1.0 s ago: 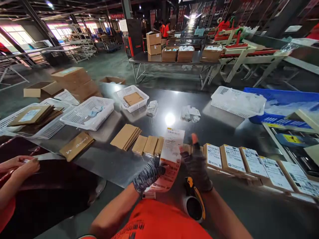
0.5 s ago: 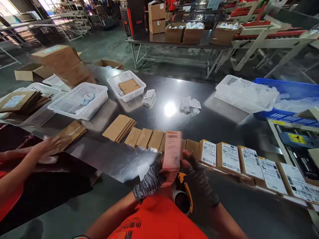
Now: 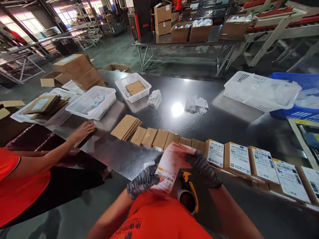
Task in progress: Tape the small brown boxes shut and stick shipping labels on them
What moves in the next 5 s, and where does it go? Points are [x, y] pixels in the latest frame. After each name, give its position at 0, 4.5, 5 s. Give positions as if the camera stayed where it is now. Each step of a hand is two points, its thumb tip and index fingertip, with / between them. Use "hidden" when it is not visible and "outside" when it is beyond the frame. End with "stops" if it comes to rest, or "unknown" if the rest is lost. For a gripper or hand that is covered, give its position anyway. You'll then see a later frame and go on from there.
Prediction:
white shipping label: [168, 167] [192, 151] [191, 152]
right hand: [181, 150]/[177, 152] [194, 165]/[189, 161] [193, 166]/[187, 161]

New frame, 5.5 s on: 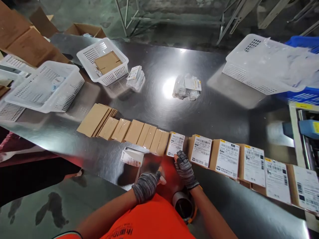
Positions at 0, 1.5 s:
left hand: [158, 181]/[162, 179] [171, 162]/[172, 151]
right hand: [176, 159]/[171, 155] [171, 129]/[174, 123]

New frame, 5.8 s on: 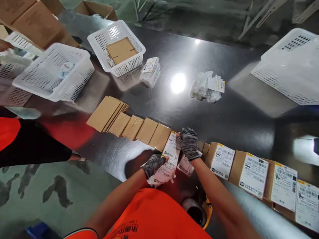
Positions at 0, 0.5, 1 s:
right hand: [178, 134]/[177, 135] [168, 127]/[171, 119] [166, 129]/[169, 119]

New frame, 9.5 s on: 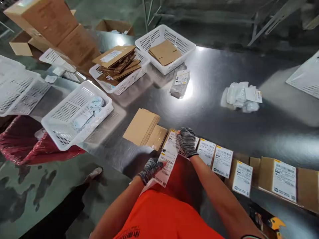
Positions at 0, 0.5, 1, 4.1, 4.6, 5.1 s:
bunch of white shipping labels: hidden hidden hidden [135, 182] [133, 195] [130, 179]
right hand: [177, 133]/[176, 134] [177, 131]/[176, 132] [172, 129]/[175, 121] [139, 183]/[136, 178] [136, 196]/[137, 195] [152, 152]/[152, 148]

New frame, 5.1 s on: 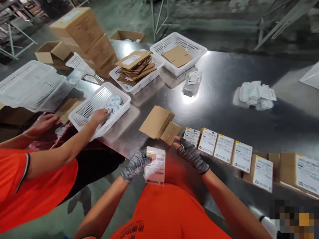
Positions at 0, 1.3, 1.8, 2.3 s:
bunch of white shipping labels: [155, 166] [172, 137] stops
left hand: [161, 158]/[158, 156] [174, 135]/[169, 140] [174, 134]/[170, 139] unknown
right hand: [171, 145]/[169, 142] [178, 128]/[177, 131] stops

